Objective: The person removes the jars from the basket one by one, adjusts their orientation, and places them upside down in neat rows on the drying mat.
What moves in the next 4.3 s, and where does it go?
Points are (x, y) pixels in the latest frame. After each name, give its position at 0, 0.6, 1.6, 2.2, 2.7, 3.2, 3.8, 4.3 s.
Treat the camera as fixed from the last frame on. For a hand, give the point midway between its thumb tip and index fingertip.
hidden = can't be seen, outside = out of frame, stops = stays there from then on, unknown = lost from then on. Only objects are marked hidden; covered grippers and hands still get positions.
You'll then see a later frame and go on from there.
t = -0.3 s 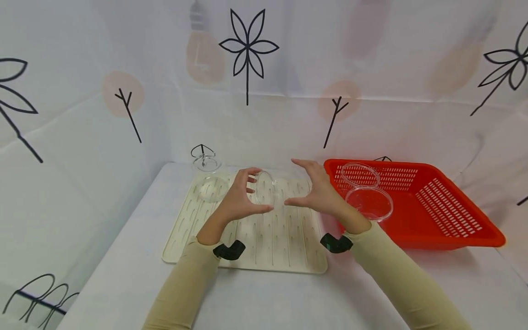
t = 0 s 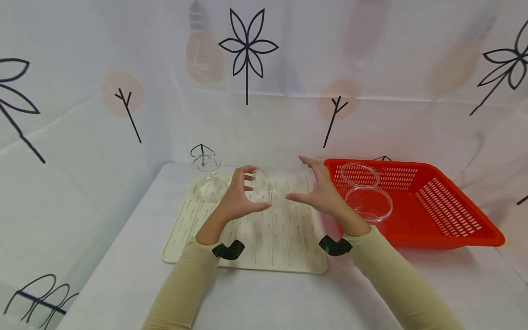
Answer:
clear plastic jar: (280, 185) (281, 178) (281, 174) (282, 171) stops
left hand: (271, 186) (265, 183) (265, 183) (267, 185) (269, 186) (264, 187) (240, 207) (224, 222)
right hand: (300, 177) (309, 175) (300, 185) (306, 177) (305, 171) (304, 168) (308, 169) (304, 171)

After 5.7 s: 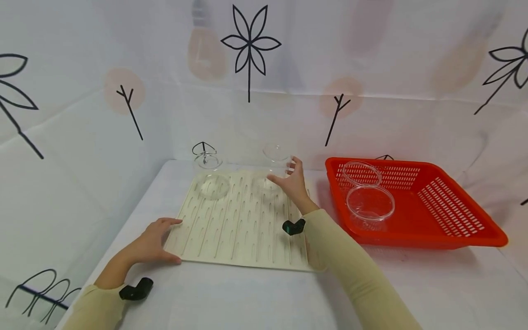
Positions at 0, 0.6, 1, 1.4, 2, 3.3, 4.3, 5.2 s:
clear plastic jar: (367, 210) (367, 210) (367, 210) (367, 210) (367, 210) (367, 210) (367, 210) (379, 211)
right hand: (288, 166) (288, 172) (287, 174) (287, 173) (289, 167) (308, 143) (339, 140) (379, 141)

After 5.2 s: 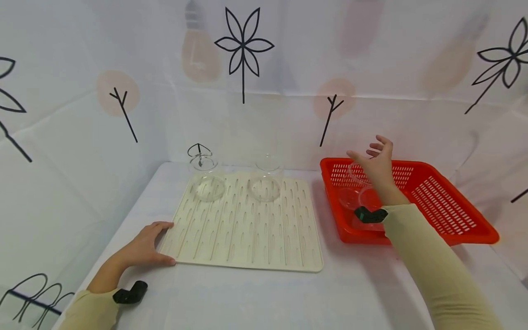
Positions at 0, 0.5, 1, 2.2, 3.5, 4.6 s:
right hand: (373, 141) (389, 142) (402, 140) (415, 157) (380, 178) (375, 173)

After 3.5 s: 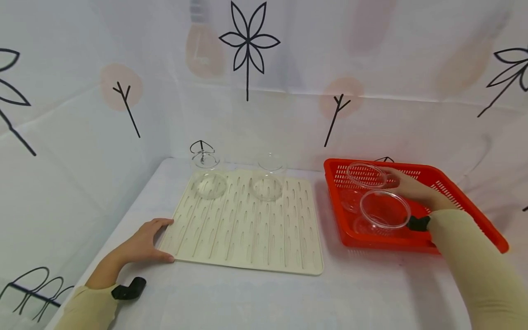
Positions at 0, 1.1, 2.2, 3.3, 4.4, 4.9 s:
clear plastic jar: (361, 187) (360, 182) (376, 163) (362, 154) (340, 158) (325, 163)
right hand: (385, 181) (381, 175) (399, 158) (384, 148) (355, 156) (338, 162)

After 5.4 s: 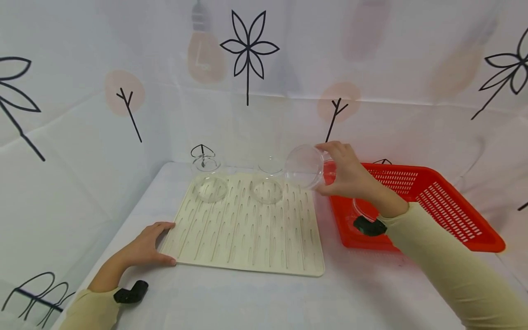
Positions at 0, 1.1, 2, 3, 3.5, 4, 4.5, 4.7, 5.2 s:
clear plastic jar: (312, 169) (294, 177) (281, 183) (271, 188) stops
right hand: (323, 168) (306, 178) (293, 184) (282, 190) (279, 194) (279, 195) (279, 195) (278, 195) (282, 189)

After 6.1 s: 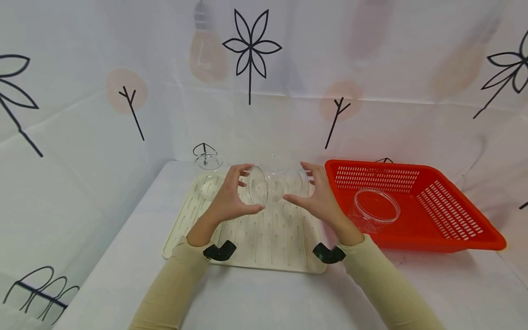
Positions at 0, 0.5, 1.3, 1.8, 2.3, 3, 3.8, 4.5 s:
clear plastic jar: (278, 185) (275, 182) (272, 178) (274, 176) stops
left hand: (265, 186) (262, 182) (258, 179) (258, 179) (258, 182) (260, 185) (261, 189) (254, 193)
right hand: (299, 180) (300, 184) (294, 191) (300, 186) (305, 176) (305, 170) (297, 170) (297, 171)

